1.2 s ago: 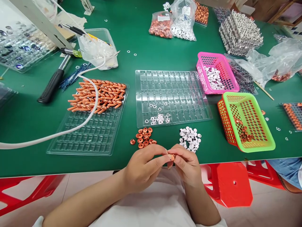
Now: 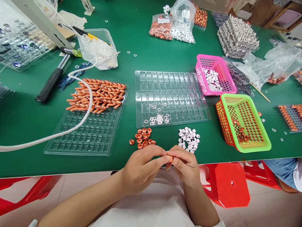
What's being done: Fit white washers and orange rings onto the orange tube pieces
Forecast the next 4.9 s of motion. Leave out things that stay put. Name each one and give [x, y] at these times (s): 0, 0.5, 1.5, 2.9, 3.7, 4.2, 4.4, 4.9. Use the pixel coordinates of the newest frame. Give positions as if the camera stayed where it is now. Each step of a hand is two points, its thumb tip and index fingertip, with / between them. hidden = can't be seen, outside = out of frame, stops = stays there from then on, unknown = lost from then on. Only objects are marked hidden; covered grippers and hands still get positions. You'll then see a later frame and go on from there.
orange tube piece: [169, 160] [169, 160] [169, 159] [170, 158] [171, 159] [169, 161] [168, 161] [161, 154]
left hand: [159, 161]/[173, 161] [160, 161]/[171, 161] [159, 162]/[170, 160] [162, 161]/[171, 160] [171, 158]/[167, 161] [171, 159]/[167, 162] [170, 159]/[167, 162] [170, 161]/[166, 159]

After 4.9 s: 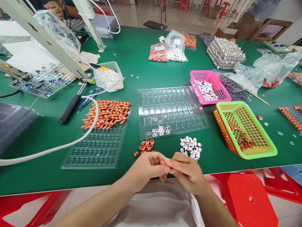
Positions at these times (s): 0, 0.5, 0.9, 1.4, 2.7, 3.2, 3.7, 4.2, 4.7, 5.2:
orange tube piece: [163, 163] [170, 165] [172, 169] [174, 166] [170, 169] [170, 168] [168, 171] [167, 169] stops
left hand: [171, 170]/[168, 169] [169, 166]/[173, 164] [172, 173]/[176, 167] [165, 175]/[177, 167] [170, 170]/[167, 169] [169, 167]/[165, 167] [169, 169]/[165, 170] [173, 183]/[172, 161] [172, 185]/[171, 164] [172, 183]/[170, 163]
right hand: [174, 170]/[166, 160] [173, 170]/[168, 164] [175, 171]/[171, 166] [176, 171]/[172, 165] [171, 174]/[169, 167] [167, 173]/[165, 161] [169, 177]/[165, 164] [170, 179]/[167, 164] [171, 179]/[167, 165] [171, 177]/[166, 163]

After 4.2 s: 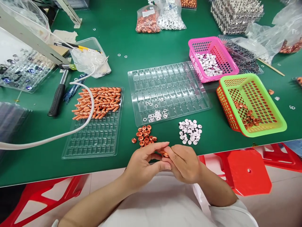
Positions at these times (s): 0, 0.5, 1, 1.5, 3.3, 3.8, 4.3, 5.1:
orange tube piece: [164, 153] [163, 154] [162, 153] [162, 150] [99, 117] hidden hidden hidden
left hand: [171, 165]/[169, 145] [170, 167]/[169, 148] [169, 166]/[167, 147] [170, 159]/[167, 144] [103, 117]/[106, 119] [104, 115]/[102, 119] [149, 150]/[154, 149] [148, 143]/[148, 134]
right hand: [168, 162]/[163, 149] [168, 162]/[163, 149] [168, 160]/[161, 148] [167, 156]/[160, 147] [180, 146]/[175, 143] unknown

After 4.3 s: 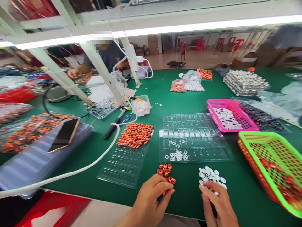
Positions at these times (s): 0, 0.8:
left hand: [171, 191]/[176, 191] [168, 184]/[171, 172]
right hand: [208, 200]/[202, 190] [230, 189]/[224, 181]

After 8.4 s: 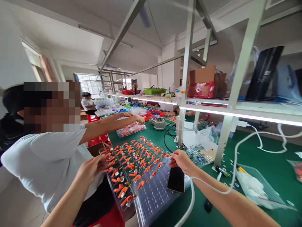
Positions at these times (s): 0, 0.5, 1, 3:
clear plastic tray of curved orange parts: [134, 165] outside hidden outside
right hand: [169, 155]/[169, 156] outside unknown

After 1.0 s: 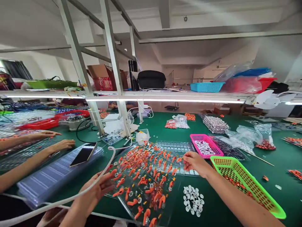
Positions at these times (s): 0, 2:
clear plastic tray of curved orange parts: [146, 177] [175, 159]
left hand: [109, 175]/[110, 169] [154, 165]/[154, 167]
right hand: [181, 157]/[184, 159] [184, 142]/[185, 140]

